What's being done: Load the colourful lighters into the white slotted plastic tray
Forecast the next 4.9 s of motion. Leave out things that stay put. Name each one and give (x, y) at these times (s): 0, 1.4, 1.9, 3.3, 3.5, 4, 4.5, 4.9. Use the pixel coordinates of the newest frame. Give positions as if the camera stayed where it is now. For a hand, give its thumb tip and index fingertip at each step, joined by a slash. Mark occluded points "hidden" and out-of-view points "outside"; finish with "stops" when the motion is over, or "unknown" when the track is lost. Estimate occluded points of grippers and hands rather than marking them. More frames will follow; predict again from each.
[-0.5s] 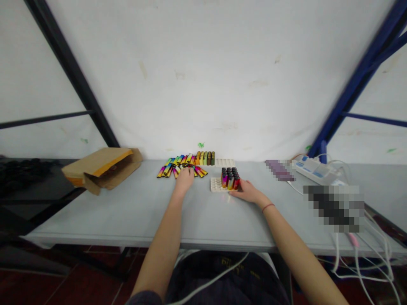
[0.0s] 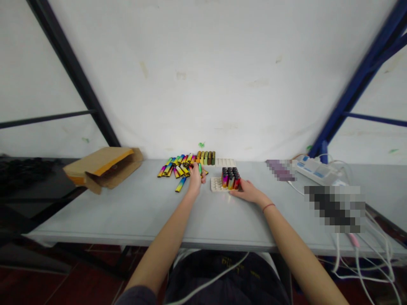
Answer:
green and yellow lighter: (200, 170) (208, 172) (222, 180) (227, 184) stops
blue and yellow lighter: (181, 184) (181, 184) (181, 184) (180, 185) (185, 180) (203, 174) (209, 177) (206, 175)
left hand: (196, 159)/(203, 170) (212, 170)/(212, 171) (225, 178)/(225, 176) (185, 180)/(180, 179) (189, 185)/(185, 182) (205, 166)/(205, 170) (211, 167)/(210, 172) (207, 165)/(207, 172)
right hand: (230, 192)/(231, 182) (230, 192)/(232, 184) (231, 192)/(233, 185) (230, 192)/(233, 185) (231, 192)/(233, 185) (231, 192)/(234, 172) (236, 192)/(238, 170) (238, 192)/(240, 172)

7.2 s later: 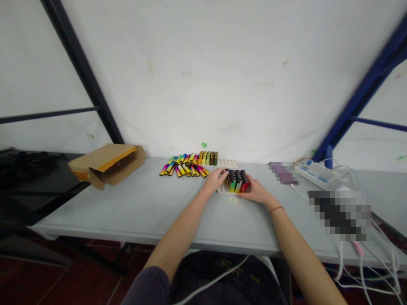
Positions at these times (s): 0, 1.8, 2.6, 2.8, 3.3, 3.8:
red and yellow lighter: hidden hidden (204, 168) (203, 169) (202, 169) (213, 168)

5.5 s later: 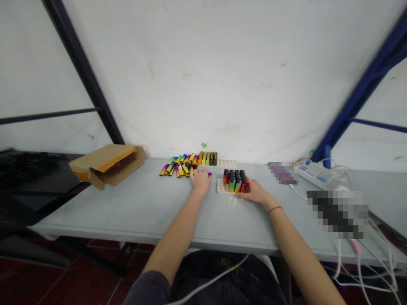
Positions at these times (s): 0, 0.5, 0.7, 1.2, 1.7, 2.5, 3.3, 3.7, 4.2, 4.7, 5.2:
purple and yellow lighter: (208, 175) (207, 173) (207, 173) (207, 172) (214, 170) (224, 179) (203, 195) (216, 178) (224, 176) (227, 179) (226, 181)

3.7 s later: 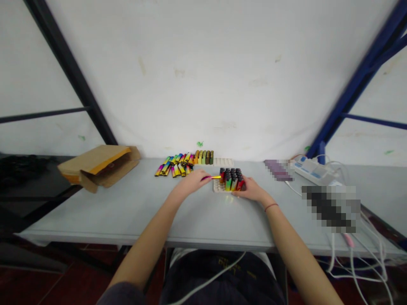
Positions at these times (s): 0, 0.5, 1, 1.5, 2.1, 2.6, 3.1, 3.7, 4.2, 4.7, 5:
purple and yellow lighter: (212, 177) (219, 175) (223, 177) (222, 180) (222, 180) (222, 180) (222, 180) (222, 180) (222, 180) hidden hidden
blue and yellow lighter: hidden hidden hidden hidden (201, 175) (204, 170) (199, 172) (198, 172) (202, 171) (219, 178) (220, 181)
left hand: (210, 179)/(210, 180) (221, 177)/(221, 173) (224, 177)/(227, 175) (196, 173)/(196, 171) (203, 176)/(200, 174) (209, 168)/(207, 167) (196, 162)/(203, 172) (195, 166)/(200, 173) (201, 162)/(206, 169) (224, 178)/(224, 176) (224, 179)/(224, 176)

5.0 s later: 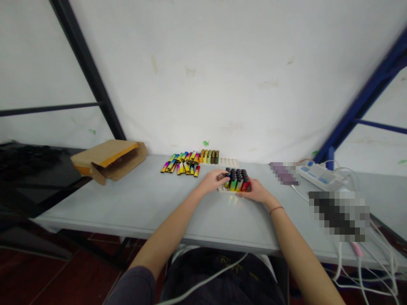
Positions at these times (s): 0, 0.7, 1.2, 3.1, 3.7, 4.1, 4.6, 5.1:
red and yellow lighter: (196, 171) (196, 171) (203, 172) (210, 171) (225, 175) (226, 177) stops
left hand: (229, 179)/(230, 176) (228, 177)/(230, 171) (207, 172)/(208, 174) (210, 162)/(211, 167) (228, 175)/(228, 171) (227, 176)/(228, 172) (193, 164)/(189, 160) (195, 170)/(195, 168)
right hand: (238, 194)/(240, 183) (238, 194)/(240, 184) (238, 194)/(240, 185) (235, 187)/(239, 176) stops

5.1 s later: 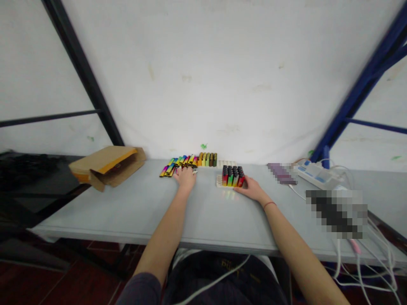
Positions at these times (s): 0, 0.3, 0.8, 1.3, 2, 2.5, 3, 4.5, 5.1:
black and yellow lighter: (193, 170) (197, 169) (211, 170) (209, 174) (208, 174) (212, 172) (216, 173) (219, 174) (219, 174)
blue and yellow lighter: hidden hidden (191, 173) (191, 173) (191, 173) (191, 173) (191, 173) (202, 175) (205, 170)
left hand: (194, 173)/(194, 172) (198, 173)/(198, 171) (216, 171)/(214, 170) (207, 168)/(211, 176) (205, 171)/(209, 176) (211, 166)/(211, 168) (216, 169)/(217, 166) (204, 179)/(203, 180) (211, 169)/(209, 170)

